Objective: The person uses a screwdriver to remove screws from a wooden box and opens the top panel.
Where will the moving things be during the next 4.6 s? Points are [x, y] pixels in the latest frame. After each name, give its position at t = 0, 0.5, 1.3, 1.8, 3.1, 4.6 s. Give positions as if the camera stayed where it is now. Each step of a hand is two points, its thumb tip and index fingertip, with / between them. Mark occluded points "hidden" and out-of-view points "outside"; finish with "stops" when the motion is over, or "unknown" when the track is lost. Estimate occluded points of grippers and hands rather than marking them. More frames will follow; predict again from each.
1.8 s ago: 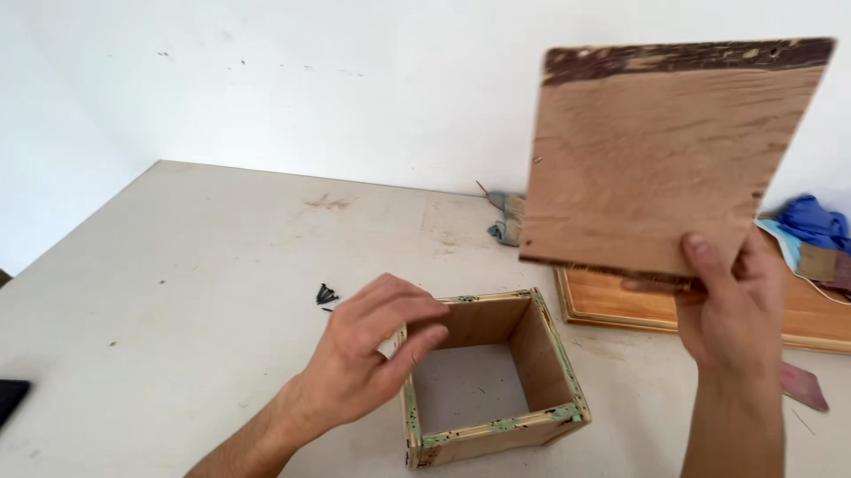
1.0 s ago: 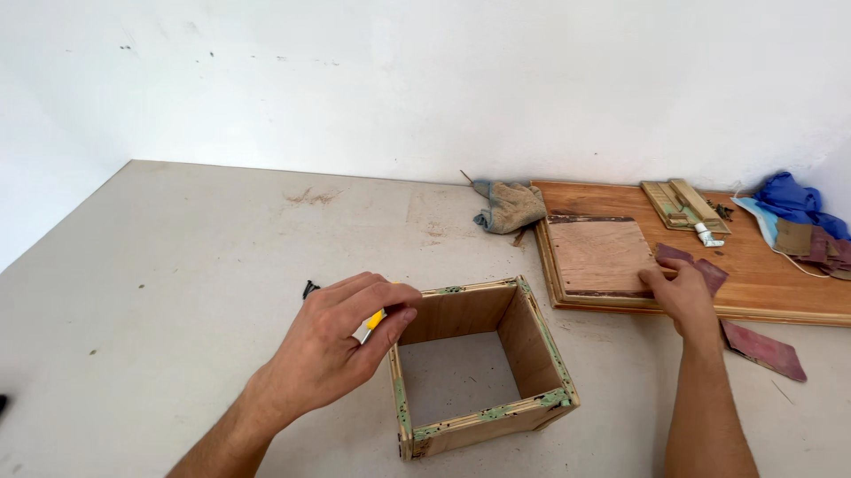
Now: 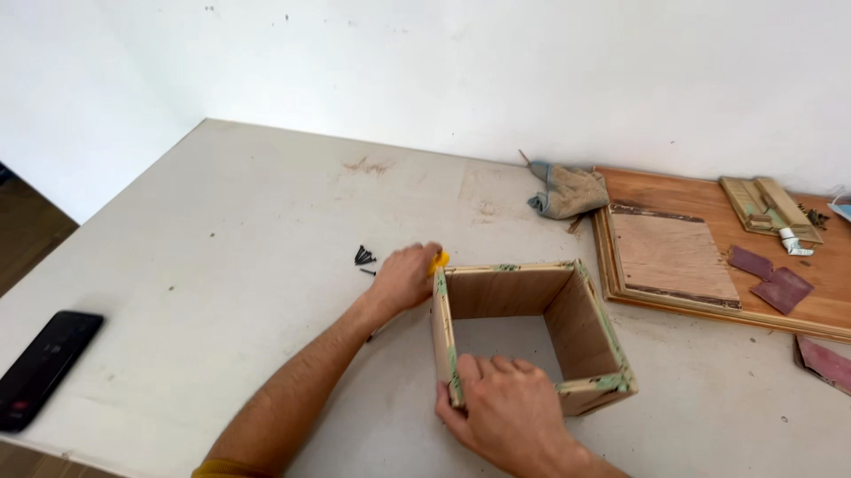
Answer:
wooden box: [525, 343] [511, 330] [543, 355] [533, 372] [500, 321] [480, 338]
yellow-handled screwdriver: [433, 266] [296, 223] [495, 321] [497, 348] [613, 353] [536, 297]
left hand: [432, 276]/[436, 257] [360, 230]/[342, 164] [464, 305]/[511, 261] [471, 307]/[548, 263] [627, 393]/[618, 298] [495, 296]/[547, 215]
right hand: [440, 388]/[472, 387] [587, 279]/[601, 308] [575, 302]/[571, 305] [577, 318]/[569, 260] [527, 417]/[520, 397] [494, 357]/[490, 346]

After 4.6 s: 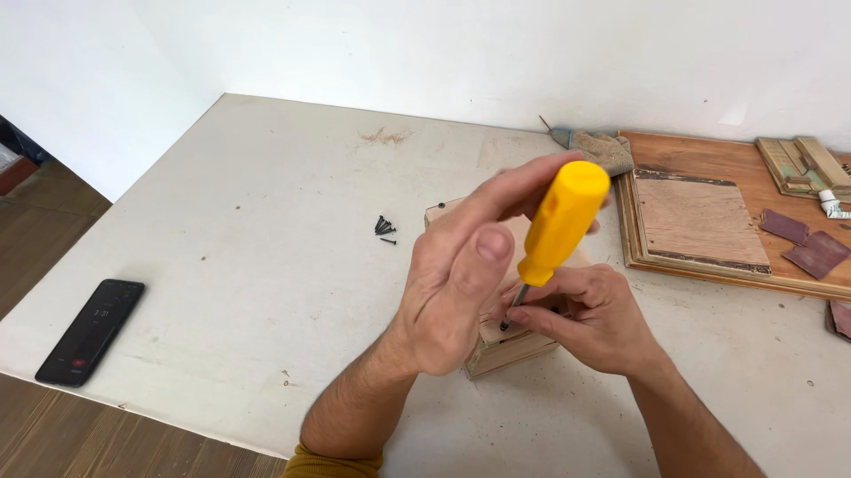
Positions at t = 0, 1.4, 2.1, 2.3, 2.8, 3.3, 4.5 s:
yellow-handled screwdriver: [556, 232] [568, 235] [544, 238] [565, 225] [566, 217] [569, 220] [538, 199]
left hand: [514, 241]/[568, 163] [586, 270]/[575, 183] [588, 273]/[564, 178] [541, 237]/[566, 163] [544, 238]/[555, 158] [556, 249]/[565, 169] [561, 247]/[531, 161]
right hand: [513, 314]/[508, 304] [508, 321]/[513, 313] [512, 317]/[513, 307] [512, 318]/[507, 317] [512, 315]/[514, 321] [510, 317]/[516, 318] [522, 334]/[512, 298]

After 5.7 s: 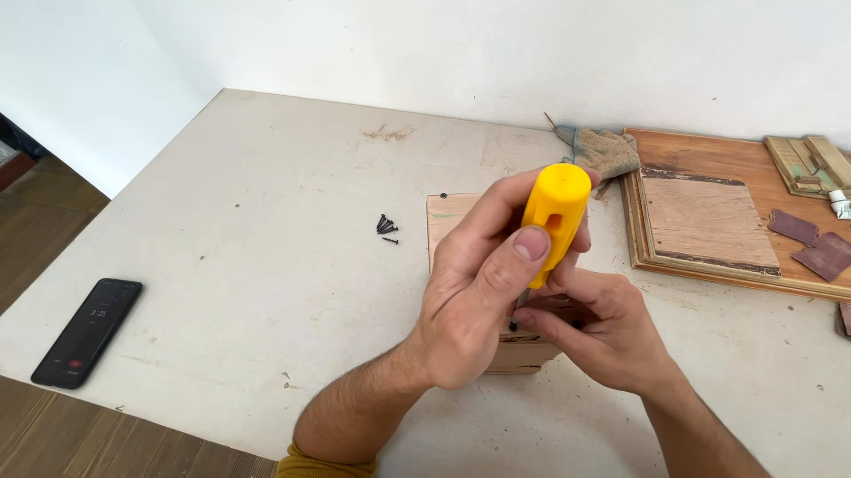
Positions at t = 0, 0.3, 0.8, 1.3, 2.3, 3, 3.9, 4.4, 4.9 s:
yellow-handled screwdriver: [552, 228] [559, 234] [582, 238] [581, 242] [605, 251] [568, 247] [579, 245] [567, 260] [574, 249]
left hand: [533, 236]/[578, 181] [535, 241]/[588, 196] [580, 270]/[591, 195] [584, 263]/[581, 182] [585, 277]/[600, 207] [579, 281]/[580, 199] [577, 284]/[587, 210] [612, 296]/[582, 203] [583, 285]/[603, 205]
right hand: [522, 317]/[517, 309] [527, 322]/[522, 311] [529, 314]/[537, 311] [532, 311]/[548, 323] [534, 320]/[545, 320] [530, 316]/[555, 332] [532, 319]/[545, 327] [525, 323]/[525, 321] [533, 320]/[544, 261]

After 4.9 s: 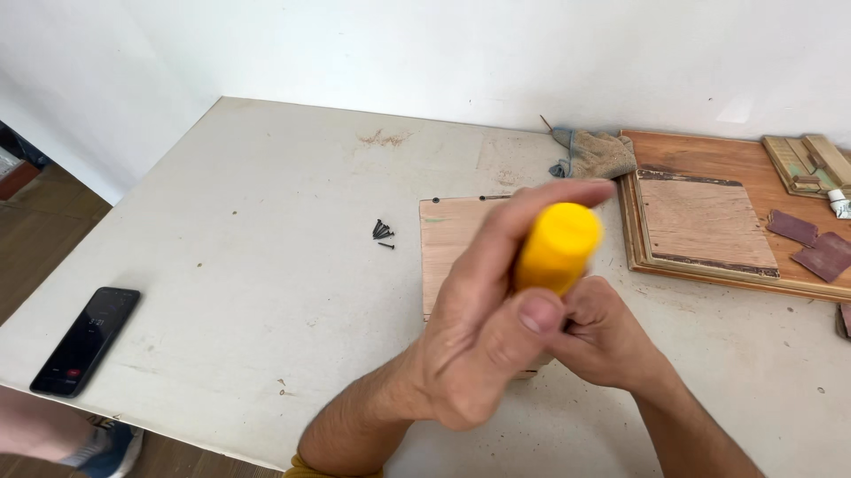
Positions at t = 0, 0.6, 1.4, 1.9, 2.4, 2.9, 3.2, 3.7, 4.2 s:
wooden box: [485, 281] [495, 291] [502, 291] [467, 282] stops
yellow-handled screwdriver: [553, 255] [569, 225] [439, 243] [494, 258] [541, 244] [596, 257] [598, 252] [595, 255] [621, 253]
left hand: [560, 292]/[583, 210] [565, 257]/[579, 178] [462, 257]/[464, 194] [479, 262]/[512, 209] [519, 242]/[575, 192] [624, 288]/[597, 192] [626, 288]/[614, 207] [607, 294]/[617, 205] [594, 258]/[622, 191]
right hand: [525, 324]/[536, 264] [517, 320]/[516, 319] [509, 366]/[487, 283] [519, 348]/[514, 312] [527, 332]/[526, 318] [538, 320]/[545, 311] [550, 325]/[559, 320] [545, 322]/[550, 292] [551, 316]/[566, 311]

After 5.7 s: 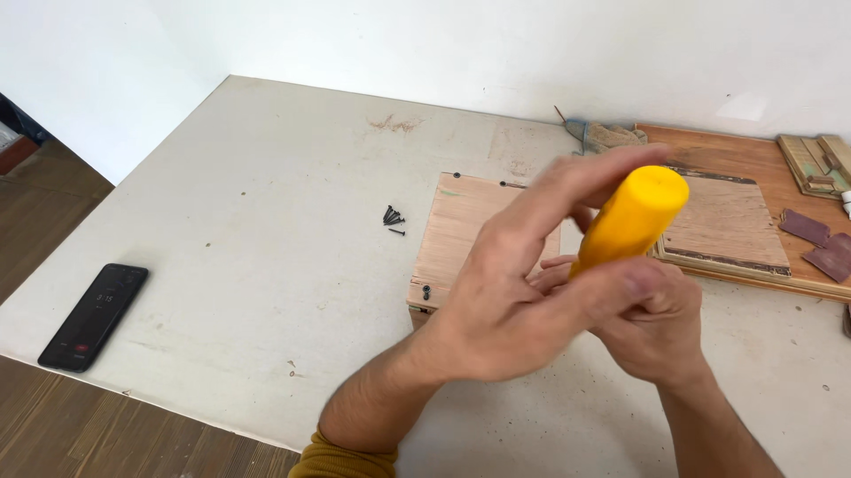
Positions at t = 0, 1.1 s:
yellow-handled screwdriver: [625, 228] [645, 228]
left hand: [639, 269]/[628, 144] [633, 272]/[655, 170]
right hand: [563, 296]/[560, 285] [570, 310]/[575, 295]

